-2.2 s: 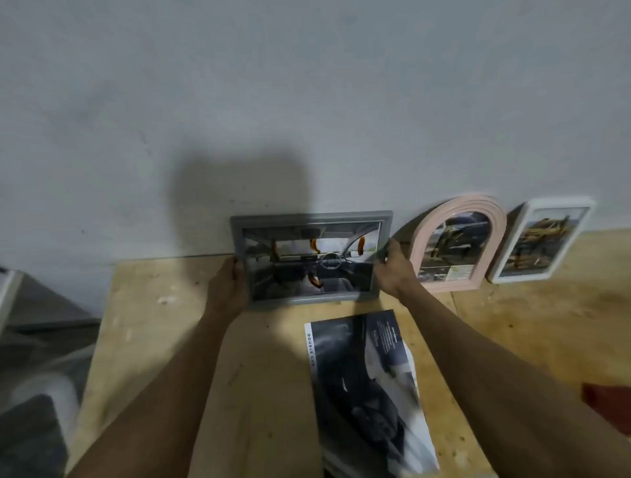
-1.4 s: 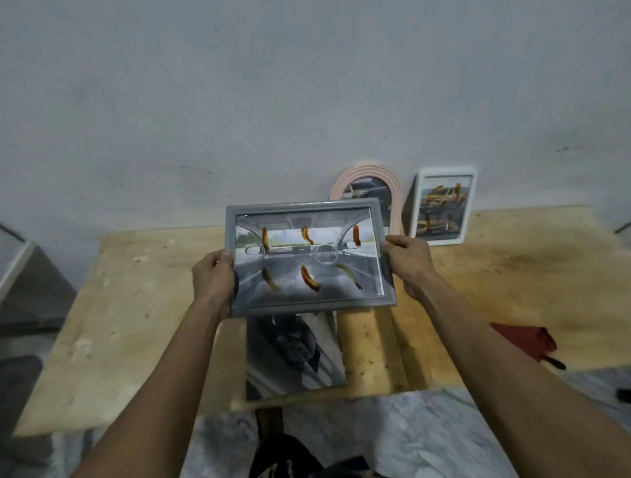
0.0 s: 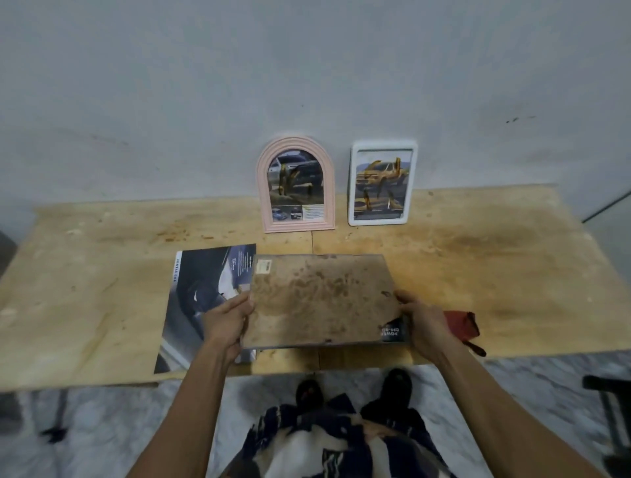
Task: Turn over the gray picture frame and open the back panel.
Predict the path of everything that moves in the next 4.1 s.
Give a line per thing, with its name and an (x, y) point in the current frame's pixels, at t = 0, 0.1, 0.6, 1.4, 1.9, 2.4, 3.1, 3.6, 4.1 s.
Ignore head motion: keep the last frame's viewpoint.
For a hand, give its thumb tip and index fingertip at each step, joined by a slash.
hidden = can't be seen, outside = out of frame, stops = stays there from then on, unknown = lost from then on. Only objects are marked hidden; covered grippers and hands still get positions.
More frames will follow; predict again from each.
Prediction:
gray picture frame: (323, 301) (326, 309) stops
stained brown back panel: (323, 300) (326, 308) (329, 313) (330, 312) (335, 312) (339, 311) (361, 305) (370, 306) (374, 306)
left hand: (253, 308)/(255, 299) (254, 317)/(255, 308) (288, 330)/(268, 319) (305, 350)/(283, 302) (305, 352)/(286, 305) (303, 346)/(271, 304) (317, 363)/(272, 304) stops
right hand: (401, 312)/(392, 296) (397, 318)/(390, 305) (389, 312)/(390, 300) (388, 312)/(408, 314) (382, 312)/(393, 314) (385, 309)/(399, 320) (414, 298)/(424, 294) (423, 302)/(433, 288) (432, 291)/(439, 286)

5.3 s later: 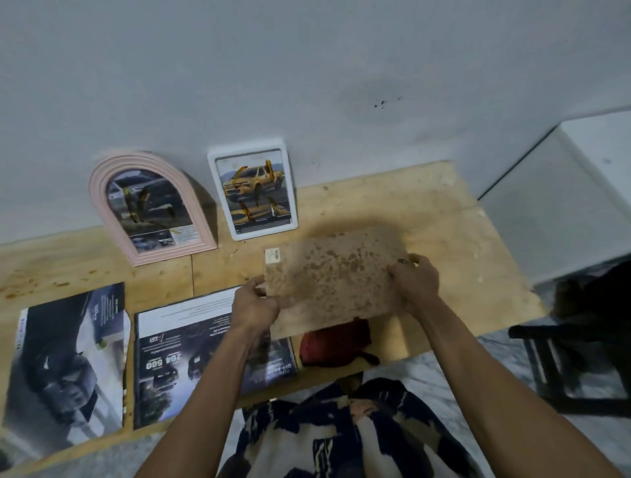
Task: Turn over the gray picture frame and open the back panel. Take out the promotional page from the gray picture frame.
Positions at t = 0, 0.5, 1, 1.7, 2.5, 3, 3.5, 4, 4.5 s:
stained brown back panel: (337, 279) (359, 258) stops
dark car promotional page with white strip: (212, 350) (212, 350) (212, 350) (212, 350) (212, 350) (217, 346) (211, 343) (217, 332) (180, 344)
left hand: (297, 301)/(275, 282) (326, 279)/(309, 268) (321, 281)/(304, 278) (292, 297)/(271, 289) (178, 371)/(160, 363) (176, 364)/(161, 364) (179, 368)/(157, 359) (186, 324)/(159, 305) (140, 313)/(137, 313)

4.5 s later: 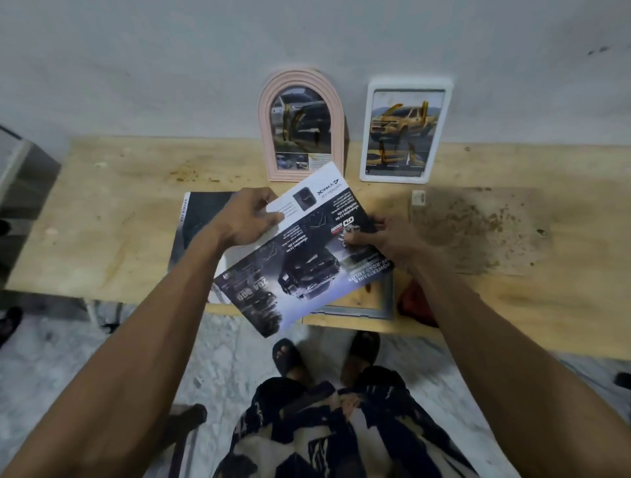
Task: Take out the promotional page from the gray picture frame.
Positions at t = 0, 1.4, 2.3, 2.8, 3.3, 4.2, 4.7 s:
dark car promotional page with white strip: (304, 251) (104, 282) (119, 237) stops
gray car-interior promotional page: (205, 237) (205, 237) (205, 237) (205, 237) (204, 246) (206, 242) (206, 263)
left hand: (281, 214)/(279, 214) (50, 293)/(36, 269) (74, 231)/(70, 232) (76, 243)/(75, 241) (146, 251)/(150, 242) (172, 251)/(164, 247) (156, 265)/(159, 251)
right hand: (346, 241)/(350, 229) (131, 271)/(127, 259) (147, 233)/(138, 231) (137, 239)/(129, 240) (199, 248)/(224, 241) (222, 246)/(225, 238) (224, 257)/(239, 251)

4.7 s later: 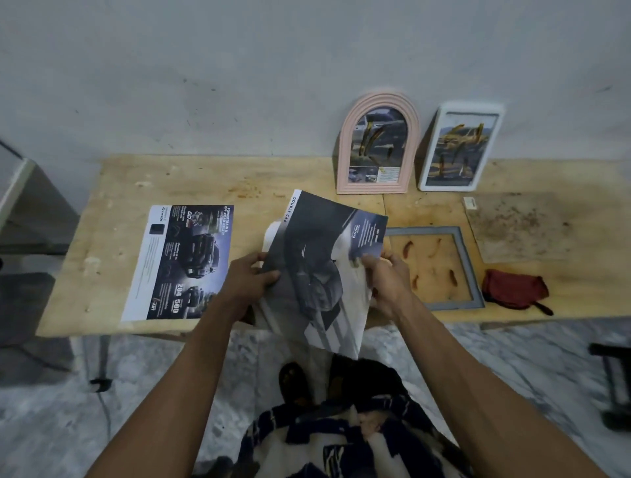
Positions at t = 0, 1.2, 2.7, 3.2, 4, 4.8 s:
gray car-interior promotional page: (320, 271) (420, 272) (406, 267) (408, 269) (403, 271) (403, 271)
left hand: (278, 275)/(275, 261) (400, 284)/(373, 273) (385, 284)/(361, 261) (383, 291)/(363, 265) (424, 264)/(397, 249) (531, 237)/(519, 242)
right hand: (360, 258)/(367, 253) (497, 290)/(500, 280) (474, 281)/(470, 260) (471, 286)/(469, 263) (505, 263)/(504, 245) (579, 234)/(578, 223)

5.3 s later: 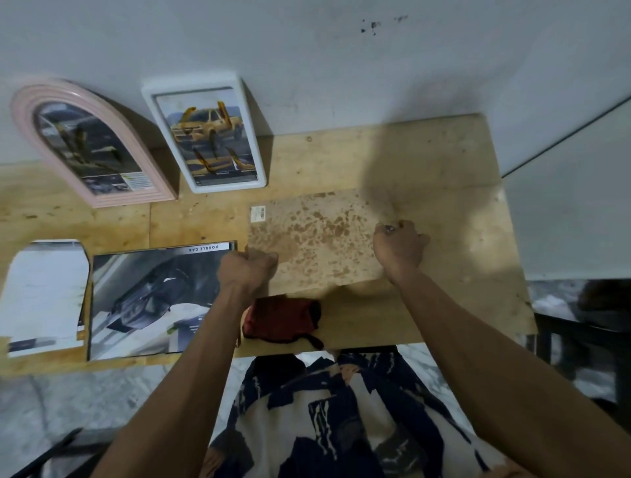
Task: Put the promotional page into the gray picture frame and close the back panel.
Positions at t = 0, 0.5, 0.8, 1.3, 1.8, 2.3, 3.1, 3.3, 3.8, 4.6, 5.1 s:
stained brown back panel: (317, 239) (239, 267) (168, 302) (175, 301) (182, 302) (168, 302) (150, 305) (157, 303) (159, 301) stops
left hand: (274, 252)/(263, 263) (193, 276)/(165, 269) (120, 315)/(98, 303) (97, 324)/(93, 304) (96, 329)/(94, 304) (100, 324)/(94, 304) (133, 326)/(115, 278) (149, 330)/(137, 272) (151, 328)/(138, 273) (127, 349)/(125, 284) (127, 351)/(109, 297)
right hand: (383, 224)/(401, 224) (294, 254)/(327, 248) (211, 276)/(254, 275) (201, 291)/(244, 270) (208, 294)/(248, 274) (190, 291)/(232, 274) (165, 291)/(190, 249) (166, 300)/(187, 254) (168, 303)/(190, 256) (191, 343)/(192, 286) (192, 341)/(200, 289)

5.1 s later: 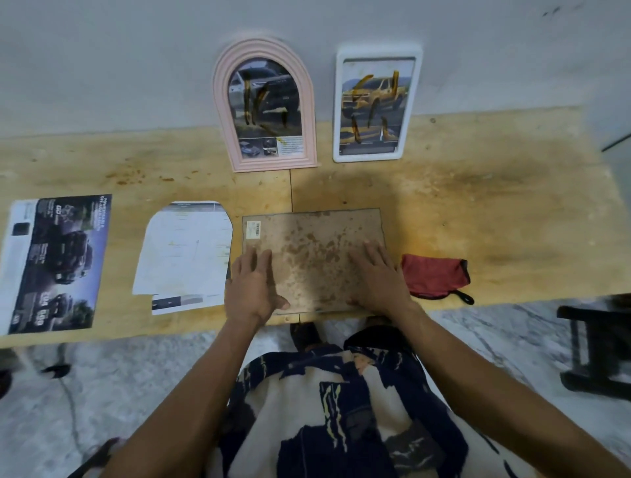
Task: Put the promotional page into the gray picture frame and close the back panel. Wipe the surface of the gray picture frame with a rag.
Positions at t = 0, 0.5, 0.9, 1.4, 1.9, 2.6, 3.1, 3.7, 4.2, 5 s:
gray picture frame: (314, 261) (314, 261) (303, 240) (305, 213) (315, 286) (304, 274) (303, 260) stops
stained brown back panel: (314, 261) (314, 261) (303, 236) hidden hidden hidden hidden hidden hidden hidden
gray car-interior promotional page: hidden hidden hidden (304, 216) (315, 287) (304, 275) (303, 260) stops
red rag: (435, 276) (435, 276) (435, 276) (435, 276) (435, 276) (435, 276) (435, 276) (432, 273) (420, 267) (358, 234)
left hand: (287, 306)/(266, 252) (273, 303)/(244, 296) (241, 257)/(224, 250) (174, 199)/(198, 201) (197, 253)/(213, 288) (226, 312)/(226, 292) (238, 293)/(237, 274) (248, 292)/(236, 277) (251, 294)/(237, 280) (240, 261)/(230, 246)
right hand: (349, 296)/(354, 246) (365, 274)/(378, 251) (380, 227)/(386, 223) (413, 141)/(405, 185) (413, 254)/(405, 253) (387, 269)/(385, 265) (381, 267)/(383, 261) (413, 266)/(431, 260) (402, 274)/(420, 260) (350, 248)/(360, 221)

